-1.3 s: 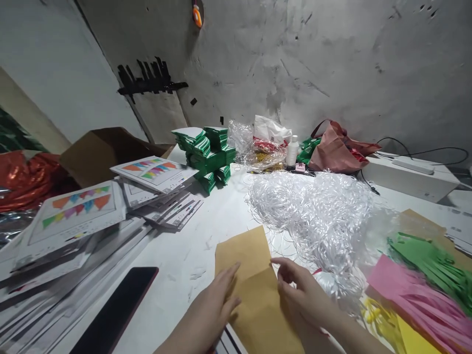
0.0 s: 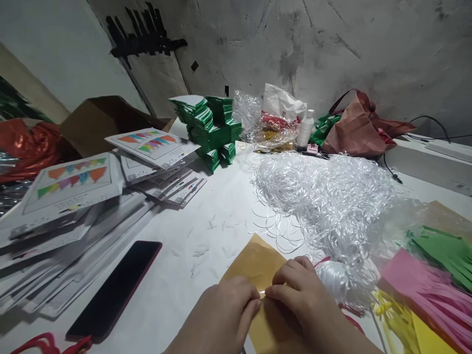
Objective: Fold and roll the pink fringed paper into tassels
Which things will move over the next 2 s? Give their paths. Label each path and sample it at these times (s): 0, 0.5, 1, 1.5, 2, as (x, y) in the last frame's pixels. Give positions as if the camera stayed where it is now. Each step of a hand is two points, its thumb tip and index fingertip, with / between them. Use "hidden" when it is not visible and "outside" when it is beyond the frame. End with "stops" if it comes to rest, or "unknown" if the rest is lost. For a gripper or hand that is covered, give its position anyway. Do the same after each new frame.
glossy tan backing sheet: (262, 290) (260, 280) (249, 260) stops
white packet with colorful bunting print: hidden (237, 332) outside outside outside
left hand: (254, 296)/(253, 316) (244, 271)/(251, 269) outside unknown
right hand: (275, 290)/(266, 300) (292, 300)/(285, 307) outside/(282, 294) unknown

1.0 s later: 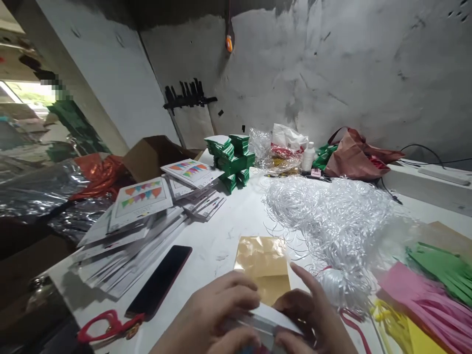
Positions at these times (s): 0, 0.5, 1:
white packet with colorful bunting print: (262, 329) outside outside
left hand: (254, 317)/(262, 304) outside outside
right hand: (280, 336)/(286, 270) outside outside

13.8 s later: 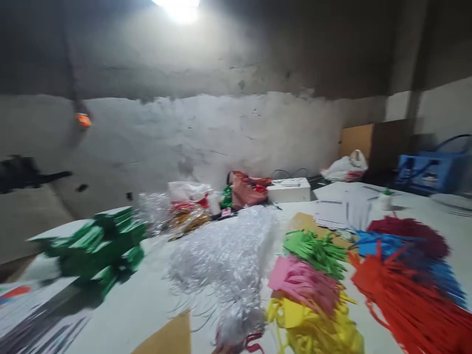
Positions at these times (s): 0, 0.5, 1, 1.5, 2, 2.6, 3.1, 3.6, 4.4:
pink fringed paper: (302, 282) (292, 282) (292, 280) (292, 278) (294, 282) (297, 288) stops

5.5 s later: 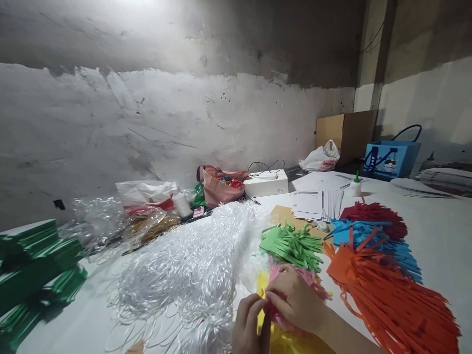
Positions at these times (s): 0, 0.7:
right hand: (270, 291)/(268, 306) (271, 283)/(267, 290)

